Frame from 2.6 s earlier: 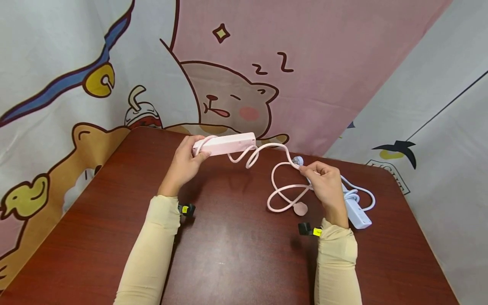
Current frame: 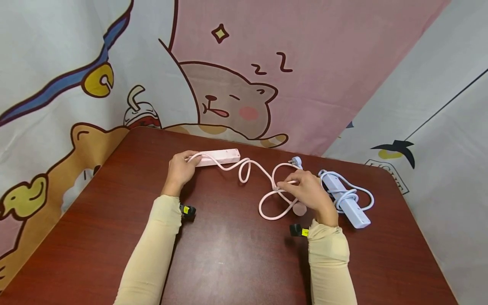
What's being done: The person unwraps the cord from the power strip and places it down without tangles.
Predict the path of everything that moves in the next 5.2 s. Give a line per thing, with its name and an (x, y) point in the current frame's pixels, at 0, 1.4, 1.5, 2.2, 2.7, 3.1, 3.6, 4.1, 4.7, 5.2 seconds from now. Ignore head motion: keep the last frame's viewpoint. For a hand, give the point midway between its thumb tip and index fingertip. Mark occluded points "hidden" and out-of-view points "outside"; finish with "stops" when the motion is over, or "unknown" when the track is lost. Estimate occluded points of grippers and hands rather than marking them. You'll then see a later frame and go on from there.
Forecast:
pink power strip with cord: (216, 158) (196, 159) stops
light blue power strip with cord: (345, 200) (346, 199) (346, 199) (345, 197) (351, 189) (348, 172) (304, 158) (268, 173) (267, 171) (259, 153)
left hand: (205, 155) (314, 154) (321, 157) (329, 173) (333, 173) (329, 159) (281, 144) (249, 155) (248, 156) (240, 146)
right hand: (286, 187) (365, 204) (366, 207) (362, 213) (371, 202) (373, 185) (334, 169) (308, 149) (307, 153) (303, 163)

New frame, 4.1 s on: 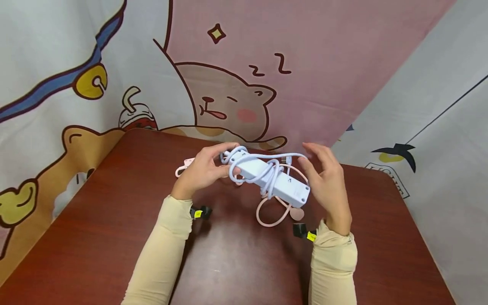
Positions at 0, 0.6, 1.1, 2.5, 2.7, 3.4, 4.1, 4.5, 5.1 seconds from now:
light blue power strip with cord: (267, 178) (264, 176) (256, 157) (261, 159) (263, 162) (272, 180) (261, 170) (257, 162) (247, 144)
left hand: (246, 158) (246, 159) (238, 148) (239, 148) (240, 150) (250, 160) (239, 153) (236, 148) (223, 137)
right hand: (307, 152) (306, 156) (302, 166) (301, 184) (300, 182) (288, 162) (299, 162) (300, 164) (295, 172)

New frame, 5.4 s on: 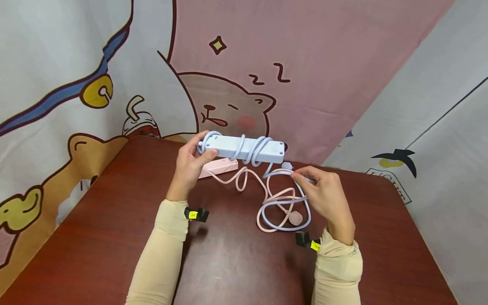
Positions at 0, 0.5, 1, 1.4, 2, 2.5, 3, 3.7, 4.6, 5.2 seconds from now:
light blue power strip with cord: (245, 148) (248, 154) (252, 158) (264, 170) (263, 173) (257, 169) (245, 155) (244, 155) (237, 142) (238, 148)
left hand: (219, 142) (224, 145) (229, 149) (241, 154) (241, 156) (233, 154) (221, 146) (219, 146) (212, 139) (212, 141)
right hand: (299, 176) (303, 187) (314, 186) (309, 166) (297, 175) (302, 171) (298, 175) (303, 173) (308, 175) (308, 178)

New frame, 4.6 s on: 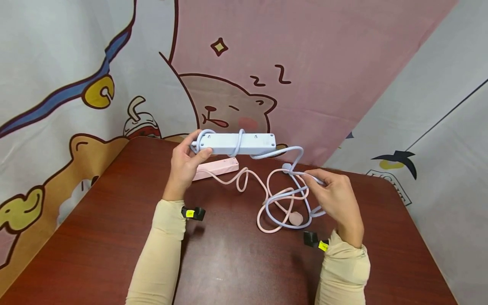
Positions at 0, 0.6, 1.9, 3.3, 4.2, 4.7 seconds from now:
light blue power strip with cord: (238, 143) (239, 149) (241, 161) (240, 148) (245, 148) (243, 150)
left hand: (213, 140) (213, 142) (223, 151) (217, 143) stops
right hand: (309, 176) (309, 179) (323, 169) (314, 161) (289, 169) (292, 172)

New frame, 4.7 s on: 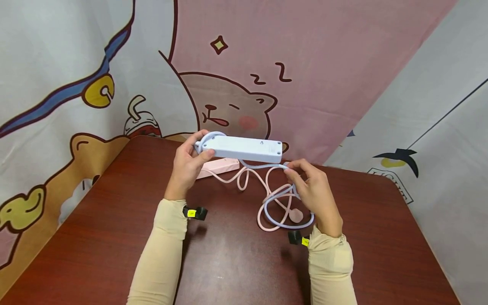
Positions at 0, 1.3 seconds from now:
light blue power strip with cord: (243, 149) (233, 158)

